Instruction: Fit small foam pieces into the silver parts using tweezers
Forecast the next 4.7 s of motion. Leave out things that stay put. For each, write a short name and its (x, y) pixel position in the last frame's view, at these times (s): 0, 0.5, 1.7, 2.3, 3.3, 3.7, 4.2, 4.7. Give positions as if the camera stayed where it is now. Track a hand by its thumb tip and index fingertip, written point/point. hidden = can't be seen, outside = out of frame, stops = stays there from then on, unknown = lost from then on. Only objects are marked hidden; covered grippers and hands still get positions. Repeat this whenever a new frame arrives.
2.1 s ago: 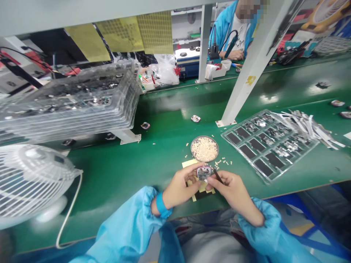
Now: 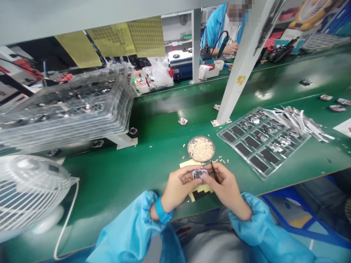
black tweezers: (214, 172) (214, 171) (214, 172) (211, 167) (206, 166) (210, 164) (206, 169) (207, 169)
silver watch casing: (200, 175) (196, 176) (194, 176) (191, 174) (192, 180) stops
small screen and circuit module: (200, 175) (196, 176) (194, 176) (191, 175) (192, 181) (193, 179) stops
left hand: (203, 182)/(201, 168) (199, 181)/(202, 166) (203, 181)/(203, 167) (200, 175)/(203, 169) (196, 178)/(202, 170) (195, 176)/(200, 167) stops
right hand: (202, 176)/(204, 170) (203, 175)/(204, 168) (201, 178)/(204, 169) (198, 172)/(202, 175) (203, 176)/(198, 174) (204, 165)/(205, 167) (199, 174)/(197, 170) (201, 172)/(199, 171)

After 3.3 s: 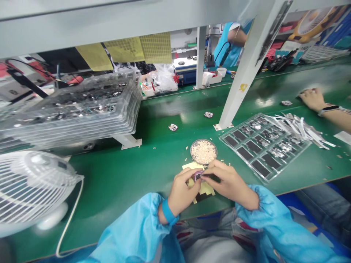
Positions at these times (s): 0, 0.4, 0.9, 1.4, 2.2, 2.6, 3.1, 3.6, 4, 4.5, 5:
black tweezers: (209, 168) (212, 167) (208, 171) (210, 171) (238, 166) (251, 165) (227, 177) (222, 178) (231, 170) (228, 175) (225, 174)
silver watch casing: (199, 176) (200, 176) (197, 174) (198, 174) (179, 158) (163, 148) (141, 135) stops
silver watch casing: (173, 127) (173, 127) (173, 127) (173, 127) (173, 127) (161, 130) (190, 175) stops
small screen and circuit module: (199, 177) (200, 176) (197, 174) (198, 174) (179, 158) (163, 148) (141, 135) stops
left hand: (199, 179)/(205, 172) (198, 177)/(203, 169) (197, 176)/(202, 168) (198, 176)/(202, 168) (177, 158)/(178, 152) (166, 132)/(160, 125) (204, 179)/(200, 165) (201, 181)/(202, 166) (200, 173)/(201, 169) (199, 174)/(202, 169) (197, 175)/(202, 169)
right hand: (205, 178)/(201, 176) (207, 167)/(208, 169) (202, 176)/(200, 172) (204, 174)/(202, 173) (233, 166)/(227, 169) (237, 166)/(233, 167) (216, 187)/(217, 185) (211, 186)/(212, 186) (217, 173)/(218, 172) (212, 175)/(212, 173) (212, 177)/(212, 174)

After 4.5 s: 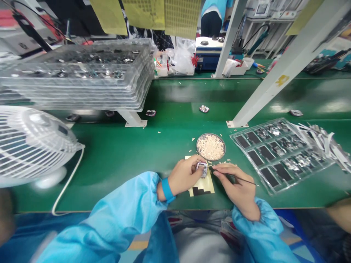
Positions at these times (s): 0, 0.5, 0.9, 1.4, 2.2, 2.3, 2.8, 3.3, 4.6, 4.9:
black tweezers: (235, 177) (232, 175) (232, 175) (302, 146) (276, 138) (267, 151) (224, 174) (223, 171) (220, 168) (218, 167)
silver watch casing: (202, 169) (201, 169) (204, 170) (219, 174) (218, 188) (218, 186) (228, 181) (225, 176) (228, 177) (226, 175)
small screen and circuit module: hidden hidden hidden hidden (261, 142) (252, 152) (205, 174) (206, 172) stops
left hand: (202, 168)/(206, 164) (200, 169)/(206, 164) (200, 171)/(207, 164) (202, 171)/(200, 164) (210, 178)/(204, 172) (211, 177)/(205, 172) (203, 163)/(207, 165) (209, 180)/(209, 164) (209, 178)/(211, 165) (207, 175)/(212, 165)
right hand: (217, 173)/(217, 171) (216, 175)/(218, 172) (217, 176)/(217, 175) (284, 145)/(274, 151) (263, 138)/(266, 141) (254, 149)/(256, 149) (211, 178)/(212, 185) (212, 173)/(213, 184) (208, 171)/(208, 166) (206, 170)/(206, 169)

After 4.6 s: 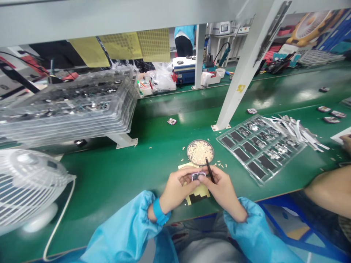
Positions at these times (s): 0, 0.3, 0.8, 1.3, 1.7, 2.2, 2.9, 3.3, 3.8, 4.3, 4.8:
black tweezers: (210, 171) (208, 171) (209, 170) (209, 169) (209, 169) (208, 168) (205, 175) (207, 148) (236, 166) (216, 175) (214, 180)
silver watch casing: (198, 177) (198, 175) (198, 175) (199, 174) (199, 174) (198, 173) (193, 175) (182, 156) (154, 125) (160, 130) (160, 130)
silver watch casing: (172, 121) (172, 121) (172, 121) (172, 121) (172, 121) (172, 121) (172, 121) (172, 121) (172, 121) (152, 135) (151, 150)
small screen and circuit module: (198, 177) (198, 176) (198, 176) (199, 174) (199, 175) (198, 174) (193, 175) (182, 156) (154, 125) (160, 130) (160, 130)
left hand: (201, 182)/(202, 170) (199, 180)/(202, 170) (198, 179)/(202, 172) (196, 178)/(199, 170) (197, 177)/(200, 172) (196, 178)/(200, 172) (192, 177)/(198, 169) (180, 155)/(182, 147) (160, 123)/(158, 122) (164, 134)/(156, 128) (170, 138)/(160, 133)
right hand: (199, 176)/(200, 171) (198, 176)/(198, 175) (197, 174)/(201, 178) (194, 178)/(197, 173) (196, 174)/(199, 175) (196, 175)/(199, 175) (200, 177)/(195, 174) (206, 152)/(204, 154) (232, 165)/(226, 169) (207, 180)/(207, 180) (206, 188)/(205, 186)

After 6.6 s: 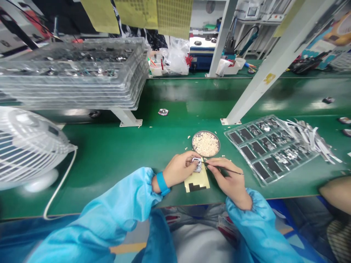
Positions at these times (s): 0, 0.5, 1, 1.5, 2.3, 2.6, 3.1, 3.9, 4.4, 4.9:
black tweezers: (223, 168) (226, 167) (237, 172) hidden hidden (266, 127) (258, 141) (217, 162) stops
silver watch casing: (196, 164) (198, 164) (201, 162) (199, 164) (199, 166) (202, 170) (201, 169) (210, 163) (212, 164) (215, 164)
small screen and circuit module: hidden hidden hidden hidden hidden (256, 133) (242, 146) (202, 163) stops
left hand: (198, 163)/(201, 159) (198, 162)/(202, 157) (198, 158)/(200, 155) (201, 163)/(199, 156) (203, 163)/(200, 157) (204, 164)/(201, 162) (205, 164)/(202, 161) (205, 173)/(204, 156) (205, 170)/(206, 158) (208, 173)/(207, 160)
right hand: (212, 167)/(210, 165) (212, 168)/(211, 166) (234, 172)/(231, 175) unknown

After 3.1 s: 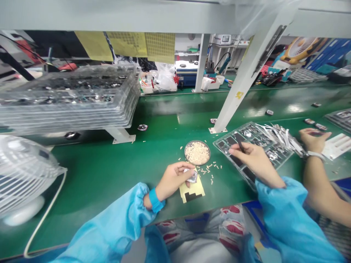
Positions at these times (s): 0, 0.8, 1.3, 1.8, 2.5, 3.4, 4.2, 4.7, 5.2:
black tweezers: (240, 146) (208, 169) (209, 168) (209, 168) (208, 167) (207, 169) (208, 167) (208, 168) (211, 167)
silver watch casing: (190, 175) (195, 171) (196, 172) (197, 172) (196, 173) (197, 174) (197, 172) (196, 174) (196, 175)
small screen and circuit module: (229, 152) (195, 172) (196, 172) (197, 172) (196, 173) (197, 174) (197, 173) (196, 174) (196, 175)
left hand: (197, 172)/(195, 170) (198, 181)/(197, 164) (197, 178)/(198, 166) (200, 180)/(199, 167) (200, 180)/(198, 167) (201, 182)/(199, 169) (197, 176)/(198, 170) (196, 177)/(196, 172) (195, 177)/(195, 173)
right hand: (230, 150)/(231, 148) (200, 173)/(200, 181) (200, 173)/(201, 178) (198, 175)/(201, 170) (198, 174)/(200, 170) (197, 176)/(199, 170) (195, 173)/(199, 175) (195, 173)/(200, 177) (203, 168)/(202, 171)

